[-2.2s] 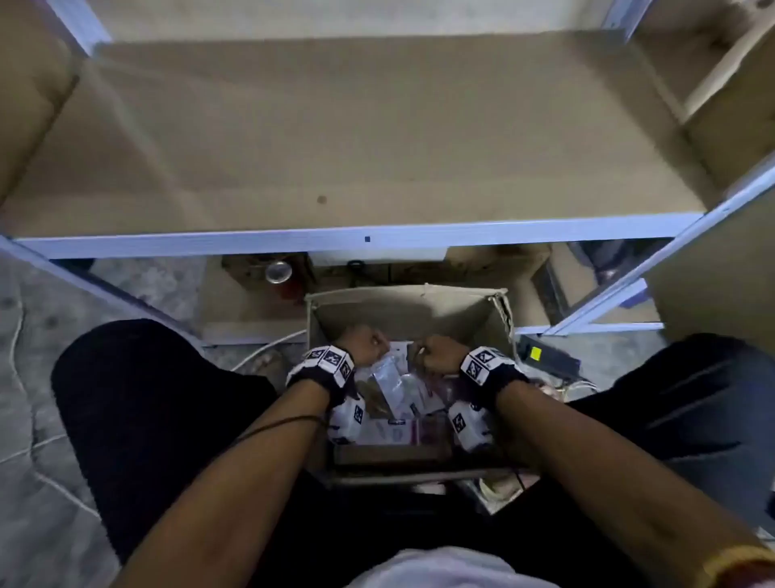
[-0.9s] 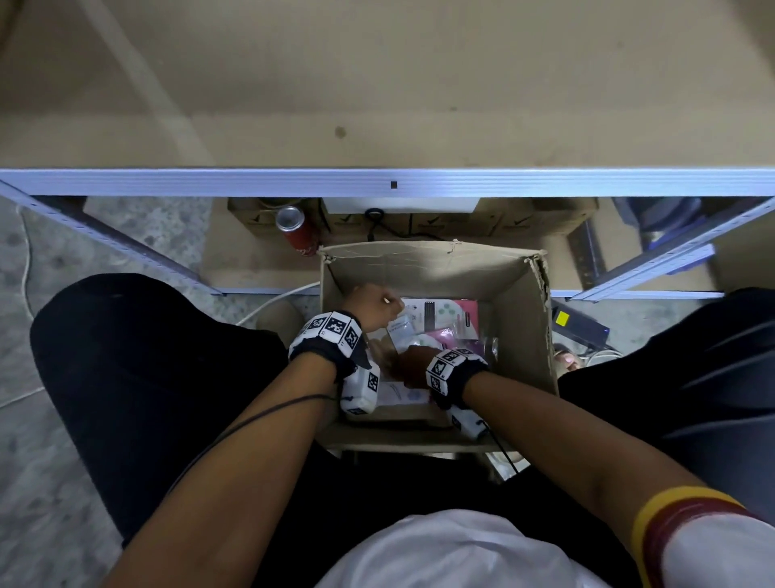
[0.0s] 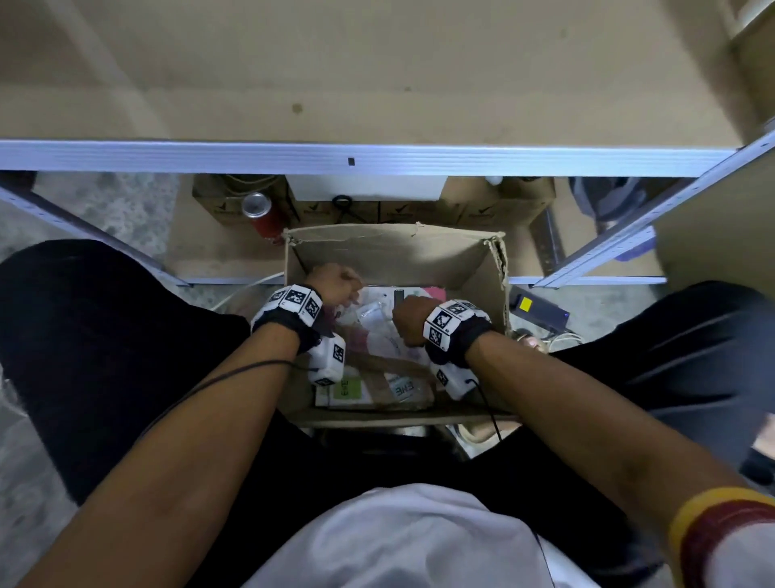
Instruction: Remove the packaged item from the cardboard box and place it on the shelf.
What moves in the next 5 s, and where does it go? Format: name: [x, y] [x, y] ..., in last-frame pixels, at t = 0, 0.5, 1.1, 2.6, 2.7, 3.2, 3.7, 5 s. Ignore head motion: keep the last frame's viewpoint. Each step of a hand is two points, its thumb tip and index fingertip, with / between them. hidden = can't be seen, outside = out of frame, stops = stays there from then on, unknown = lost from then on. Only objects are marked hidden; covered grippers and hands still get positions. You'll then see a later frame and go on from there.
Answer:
beige packet with pink label: [390, 339] [423, 302] [417, 283] [407, 302] [408, 300] [401, 284] [399, 274] [441, 52]
beige packet with pale blue label: [390, 376] [390, 376] [390, 376] [393, 380] [393, 380] [397, 378] [407, 353] [233, 17]
left hand: [356, 284]/[359, 290] [368, 312]/[359, 317] [377, 322]/[380, 315] [352, 368]/[364, 337] [350, 367]/[362, 337] [374, 364]/[377, 346] [376, 319]/[379, 320] [194, 54]/[199, 64]
right hand: [412, 339]/[406, 330] [452, 296]/[447, 293] [455, 275]/[452, 279] [443, 290]/[438, 294] [442, 289]/[439, 293] [442, 273]/[436, 276] [454, 250]/[437, 250] [479, 51]/[481, 52]

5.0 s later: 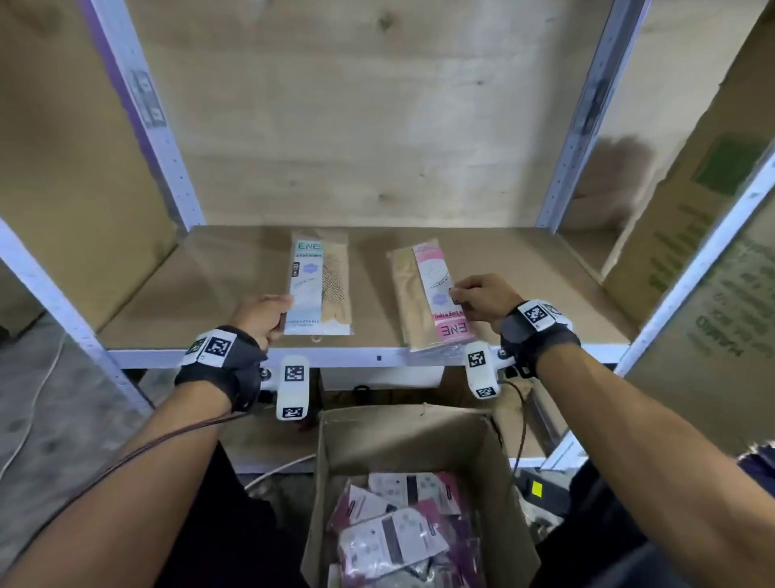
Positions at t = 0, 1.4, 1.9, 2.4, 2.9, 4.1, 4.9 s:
beige packet with pink label: [430, 297] [278, 254] [280, 268] stops
beige packet with pale blue label: [318, 285] [230, 255] [228, 266] stops
white and pink packet: [394, 539] [394, 539] [394, 539] [394, 539] [394, 539] [394, 539] [387, 525]
left hand: [290, 301]/[293, 305] [199, 259]/[191, 262] [217, 254]/[216, 259] [363, 348]/[368, 350] [397, 459]/[392, 469] [363, 484]/[357, 495] [364, 497]/[356, 506]
right hand: [451, 296]/[452, 296] [297, 254]/[305, 246] [328, 257]/[328, 259] [424, 375]/[419, 378] [446, 456]/[444, 464] [414, 516]/[412, 503] [411, 524]/[415, 507]

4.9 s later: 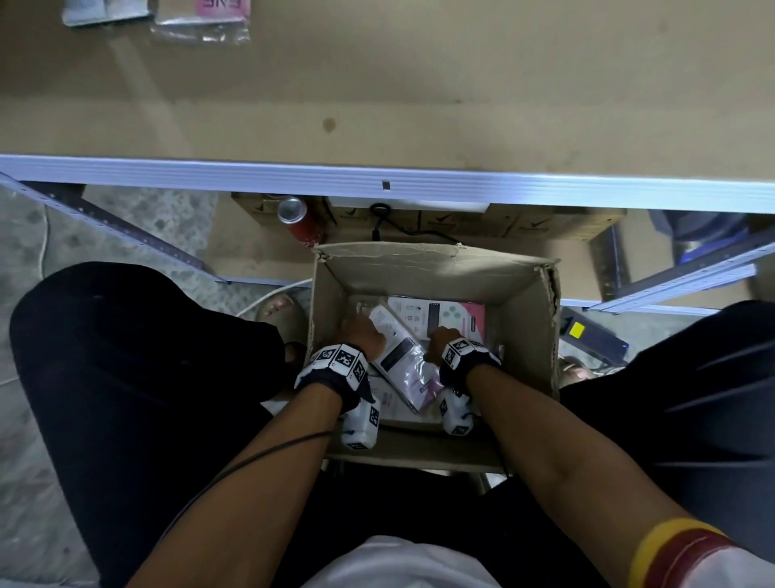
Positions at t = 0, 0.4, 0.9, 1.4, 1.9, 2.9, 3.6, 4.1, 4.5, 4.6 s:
white and pink packet: [402, 355] [398, 358] [412, 325] [429, 311] [433, 315] [435, 318] [442, 309] [523, 180] [376, 38] [338, 4]
cream packet with green label: hidden hidden hidden [421, 350] [422, 352] [439, 361] [419, 363] [314, 160] [211, 37] [196, 13]
left hand: [376, 334]/[370, 338] [372, 337]/[368, 344] [396, 347]/[388, 334] [388, 381]/[395, 367] [394, 383]/[397, 378] [409, 375]/[413, 370] [397, 324]/[404, 329] [221, 149]/[247, 154] [144, 19]/[171, 32] outside/[163, 19]
right hand: [427, 357]/[435, 339] [423, 360]/[431, 350] [440, 319]/[441, 307] [464, 310]/[469, 305] [464, 309]/[469, 307] [469, 306]/[474, 302] [497, 273]/[502, 261] [634, 176]/[654, 162] [452, 75]/[472, 88] [405, 41]/[419, 56]

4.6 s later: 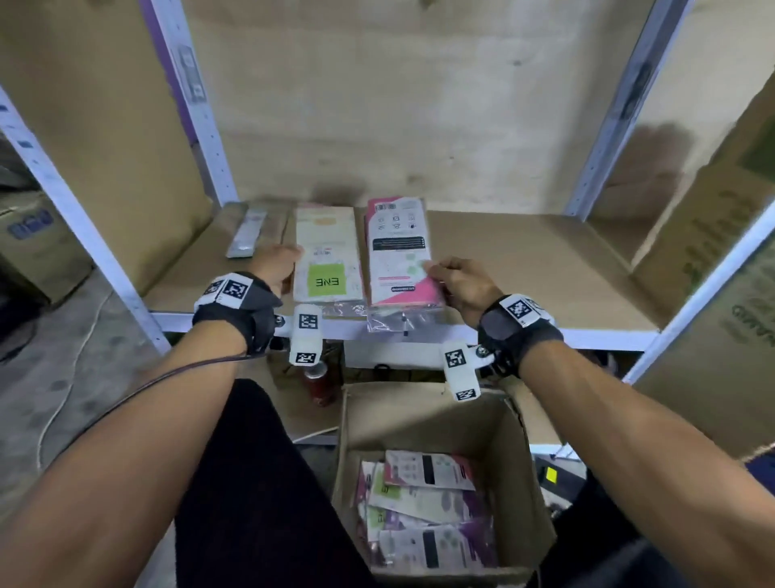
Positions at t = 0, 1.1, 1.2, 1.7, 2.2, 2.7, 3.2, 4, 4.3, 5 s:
white and pink packet: [401, 255] [299, 215] [306, 235] stops
cream packet with green label: [327, 255] [260, 223] [260, 221] [260, 234] stops
white and purple packet: [430, 547] [430, 547] [430, 547] [430, 547] [430, 547] [430, 547] [430, 547] [430, 547] [425, 542] [416, 485]
left hand: [303, 249]/[310, 256] [245, 217]/[229, 220] [250, 213]/[233, 222] [346, 246]/[346, 245] [404, 381]/[410, 396] [408, 439]/[407, 450] [388, 444]/[387, 453] [391, 453]/[388, 464] [394, 452]/[390, 465] [382, 450]/[382, 462]
right hand: [422, 267]/[428, 272] [321, 224]/[326, 235] [327, 227]/[329, 236] [394, 290]/[391, 293] [476, 408]/[478, 415] [448, 443]/[447, 448] [438, 509]/[436, 501] [454, 549]/[429, 516] [441, 533]/[436, 515] [428, 473]/[421, 463]

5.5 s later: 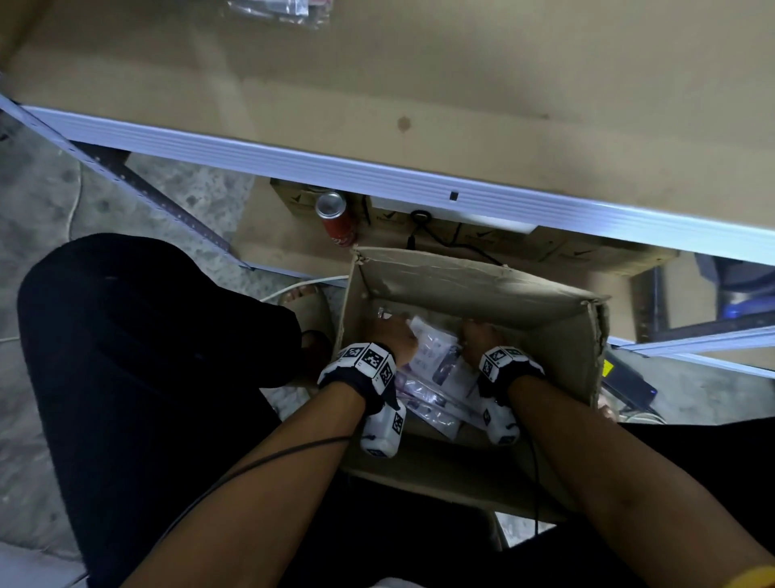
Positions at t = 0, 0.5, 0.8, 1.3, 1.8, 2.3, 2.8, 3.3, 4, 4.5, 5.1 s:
white and purple packet: [442, 361] [460, 325] [469, 315] [478, 314] [489, 322] [486, 323] [468, 324] [496, 336] [747, 179] outside outside
cream packet with green label: [443, 375] [443, 375] [443, 375] [443, 375] [465, 415] [462, 405] [455, 408] [460, 423] [455, 175] outside outside
left hand: [405, 328]/[402, 340] [418, 359]/[412, 355] [418, 347]/[428, 325] [430, 346]/[436, 331] [434, 373]/[441, 372] [428, 366]/[435, 355] [440, 378]/[448, 376] [439, 353]/[454, 370] [397, 8]/[392, 27] outside outside
right hand: [464, 344]/[461, 332] [489, 324]/[480, 321] [506, 316]/[494, 318] [511, 326]/[508, 323] [520, 336]/[521, 332] [519, 336]/[518, 333] [504, 317]/[495, 313] [546, 316]/[526, 303] outside outside outside

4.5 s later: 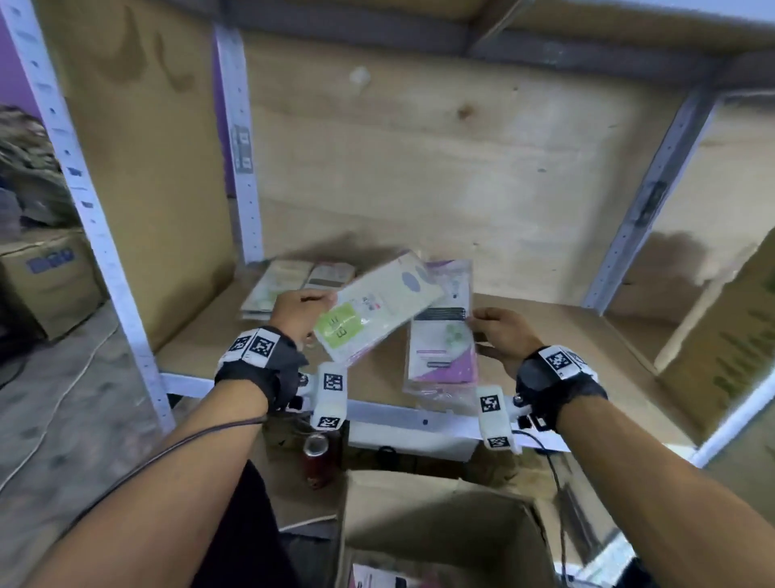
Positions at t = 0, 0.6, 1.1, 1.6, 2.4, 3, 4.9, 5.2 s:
white and purple packet: [441, 327] [339, 273] [326, 279] [327, 287] [327, 287] [327, 287] hidden hidden
cream packet with green label: [375, 308] [286, 267] [280, 283] [280, 286] [280, 286] [280, 286] hidden hidden
left hand: [334, 299]/[335, 296] [254, 276]/[252, 274] [254, 297]/[254, 295] [288, 279]/[278, 271] [438, 501]/[443, 524] [417, 545]/[419, 561] [398, 546]/[397, 555] outside
right hand: [466, 323]/[465, 319] [363, 275]/[358, 276] [350, 272]/[351, 281] [388, 311]/[383, 316] [508, 532]/[514, 551] [454, 558]/[450, 568] outside/[424, 568] [454, 576]/[448, 567]

